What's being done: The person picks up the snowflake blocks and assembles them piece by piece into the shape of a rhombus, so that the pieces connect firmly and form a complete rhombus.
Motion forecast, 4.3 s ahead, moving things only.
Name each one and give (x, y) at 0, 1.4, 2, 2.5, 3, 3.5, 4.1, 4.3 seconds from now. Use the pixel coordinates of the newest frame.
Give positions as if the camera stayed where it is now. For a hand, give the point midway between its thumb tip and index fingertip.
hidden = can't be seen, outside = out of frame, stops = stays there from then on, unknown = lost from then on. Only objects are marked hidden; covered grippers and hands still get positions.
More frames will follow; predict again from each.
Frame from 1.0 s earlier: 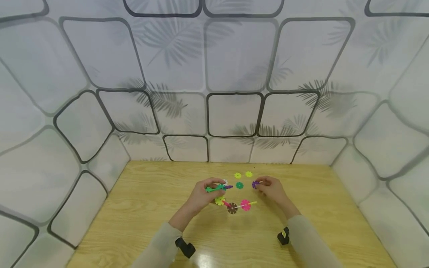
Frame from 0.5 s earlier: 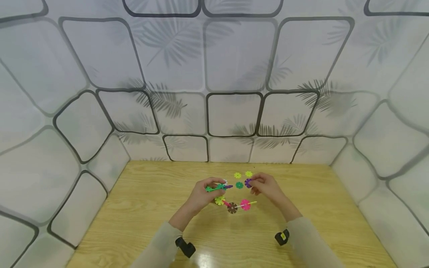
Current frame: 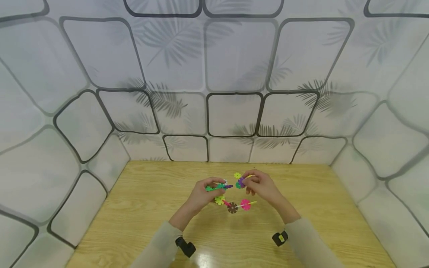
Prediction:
multicolored snowflake block assembly: (220, 200) (220, 201) (221, 202) (221, 204) (221, 206) (219, 207) (221, 210) (221, 210)
purple snowflake block: (242, 182) (235, 187) (235, 187) (234, 189) (233, 190) stops
right hand: (242, 179) (235, 184) (235, 184) (234, 185) stops

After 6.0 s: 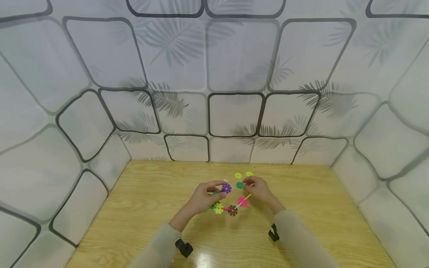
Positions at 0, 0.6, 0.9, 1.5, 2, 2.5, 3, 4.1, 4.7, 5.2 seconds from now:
green snowflake block: (240, 185) (240, 185) (240, 185) (240, 186) (242, 188) (241, 181) (237, 182) (232, 186) stops
right hand: (243, 185) (243, 186) (241, 186) (240, 186) (243, 187) (243, 182) (239, 183) (235, 187) stops

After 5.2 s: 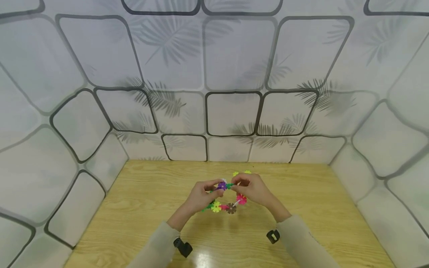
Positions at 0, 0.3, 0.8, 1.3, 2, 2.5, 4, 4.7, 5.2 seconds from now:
right hand: (231, 186) (230, 185) (230, 185) (229, 185) (240, 173) (247, 170) (247, 173) (246, 176) (246, 177)

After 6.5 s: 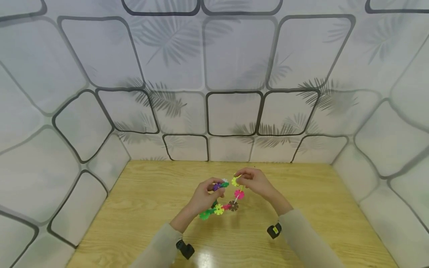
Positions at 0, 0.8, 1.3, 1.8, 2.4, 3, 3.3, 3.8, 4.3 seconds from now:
multicolored snowflake block assembly: (219, 209) (219, 210) (220, 211) (219, 210) (223, 213) (225, 218) stops
purple snowflake block: (217, 187) (217, 187) (218, 187) (217, 187) (217, 189) (216, 191) (214, 191) (213, 193) (212, 194)
green snowflake block: (225, 185) (225, 185) (225, 186) (224, 185) (224, 187) (221, 188) (221, 187) (219, 188) (218, 190)
yellow snowflake block: (235, 181) (232, 184) (232, 185) (230, 185) (229, 185) (227, 185) (226, 184) (224, 185) (224, 187)

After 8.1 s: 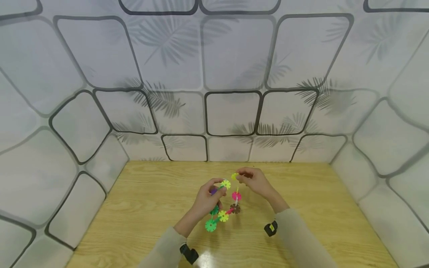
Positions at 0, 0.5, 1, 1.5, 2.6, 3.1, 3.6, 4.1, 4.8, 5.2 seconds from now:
multicolored snowflake block assembly: (223, 216) (223, 215) (223, 216) (223, 216) (226, 214) (231, 218) (230, 221) (231, 221) (229, 219) (226, 219)
purple snowflake block: (213, 191) (213, 191) (213, 192) (213, 192) (213, 193) (219, 202) (218, 205) stops
yellow snowflake block: (226, 184) (225, 184) (225, 184) (226, 184) (225, 185) (227, 189) (225, 190) (223, 192) (218, 190) (214, 188)
yellow snowflake block: (235, 176) (233, 179) (231, 180) (232, 181) (230, 181) (228, 183) (225, 184) (224, 186) (221, 186) (219, 185)
right hand: (236, 174) (235, 178) (233, 179) (233, 179) (229, 181) (229, 183) (226, 184) (229, 177) (229, 179) (227, 183)

